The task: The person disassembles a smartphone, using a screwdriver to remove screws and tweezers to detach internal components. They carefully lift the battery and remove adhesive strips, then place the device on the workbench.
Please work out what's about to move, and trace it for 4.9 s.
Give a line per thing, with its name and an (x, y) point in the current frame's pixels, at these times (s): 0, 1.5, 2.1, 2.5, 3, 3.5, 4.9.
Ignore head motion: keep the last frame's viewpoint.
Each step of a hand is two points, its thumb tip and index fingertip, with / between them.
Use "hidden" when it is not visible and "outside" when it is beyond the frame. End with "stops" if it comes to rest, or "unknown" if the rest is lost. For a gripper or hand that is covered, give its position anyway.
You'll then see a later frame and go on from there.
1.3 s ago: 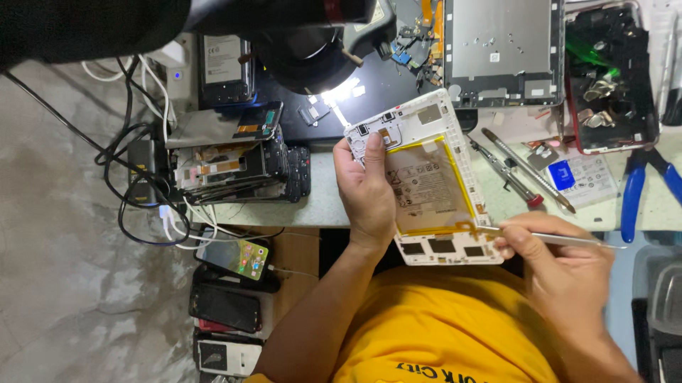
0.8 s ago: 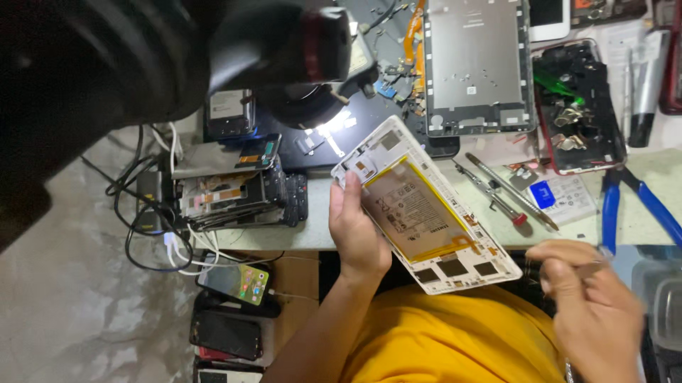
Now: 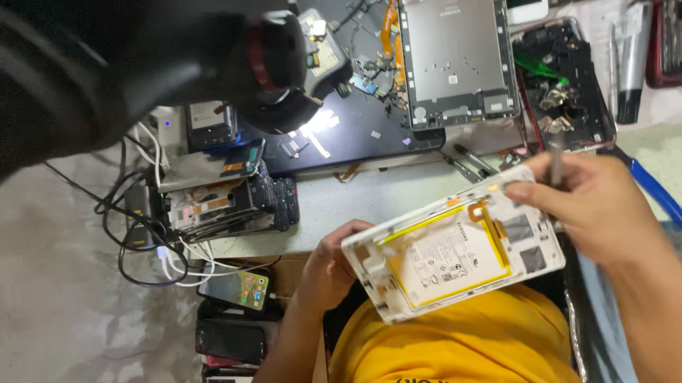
opened white tablet with yellow-edged battery: (453, 245) (451, 246) (460, 250) (457, 249) (470, 255) (488, 260) (469, 268)
flat metal pry tool: (556, 181) (602, 253) (621, 247) (608, 257) (564, 227) (522, 190) (492, 192)
left hand: (338, 240)/(380, 229) (400, 236)/(427, 235) (409, 241)/(432, 240) (409, 241)/(430, 235) (430, 250)/(445, 240) (438, 251)/(452, 254) (437, 215)/(459, 228)
right hand: (514, 189)/(514, 185) (562, 231)/(567, 227) (580, 239)/(582, 229) (572, 248)/(578, 235) (533, 227)/(532, 214) (518, 199)/(511, 201) (477, 202)/(481, 204)

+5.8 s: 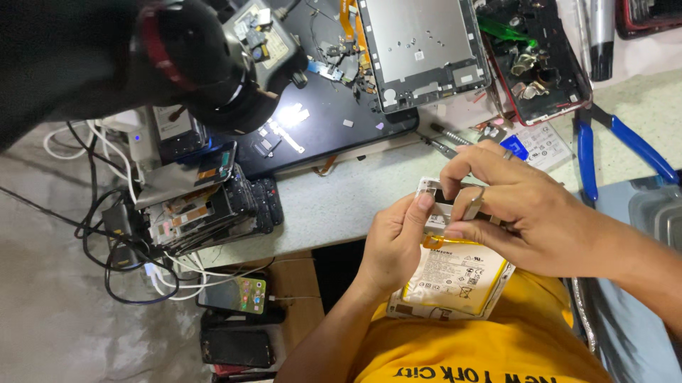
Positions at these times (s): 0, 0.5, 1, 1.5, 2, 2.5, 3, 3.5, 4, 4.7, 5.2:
opened white tablet with yellow-edged battery: (455, 252) (458, 255) (448, 245) (455, 249) (461, 250) (447, 244) (428, 247) (429, 246) (425, 247) (422, 245) (418, 238)
flat metal pry tool: (469, 211) (476, 222) (545, 169) (540, 186) (543, 220) (527, 198) (488, 195) (486, 191) (483, 190) (484, 197) (537, 221)
left hand: (425, 196)/(444, 214) (425, 196)/(444, 215) (405, 193)/(429, 204) (412, 205)/(435, 215) (413, 203)/(437, 214) (409, 198)/(423, 198) (445, 191)/(416, 196) (440, 187)/(418, 192) (438, 190)/(419, 193) (433, 185)/(415, 187) (421, 178)/(401, 191)
right hand: (457, 234)/(460, 226) (461, 241)/(464, 232) (525, 180)/(519, 177) (521, 199)/(514, 204) (505, 236)/(506, 234) (500, 205)/(491, 214) (463, 210)/(457, 210) (458, 201)/(459, 212) (458, 203)/(457, 210) (468, 195)/(467, 204) (523, 210)/(507, 209)

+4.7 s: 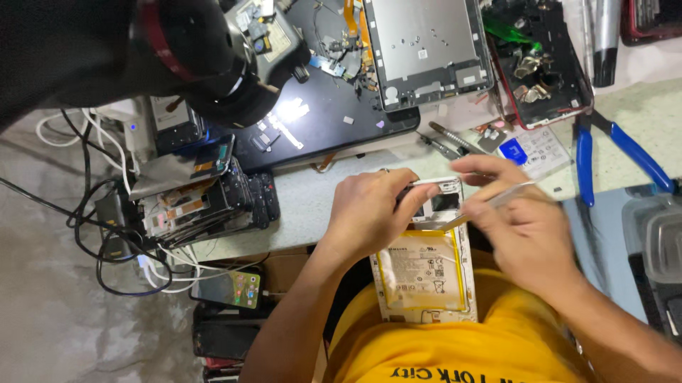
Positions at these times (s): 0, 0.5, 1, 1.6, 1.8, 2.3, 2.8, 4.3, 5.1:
flat metal pry tool: (486, 206) (539, 232) (512, 221) (506, 227) (521, 250) (525, 264) (510, 235) (512, 234) (516, 247)
left hand: (436, 191)/(417, 192) (423, 184)/(402, 196) (427, 184)/(401, 197) (429, 188)/(395, 199) (428, 186)/(393, 198) (429, 187)/(393, 200) (430, 192)/(400, 199) (428, 190)/(395, 197) (425, 189)/(394, 195)
right hand: (470, 204)/(469, 213) (525, 221)/(509, 218) (503, 214)/(484, 223) (499, 212)/(481, 224) (502, 235)/(486, 241) (513, 247)/(502, 248) (497, 231)/(478, 242) (495, 234)/(481, 246) (501, 243)/(482, 251)

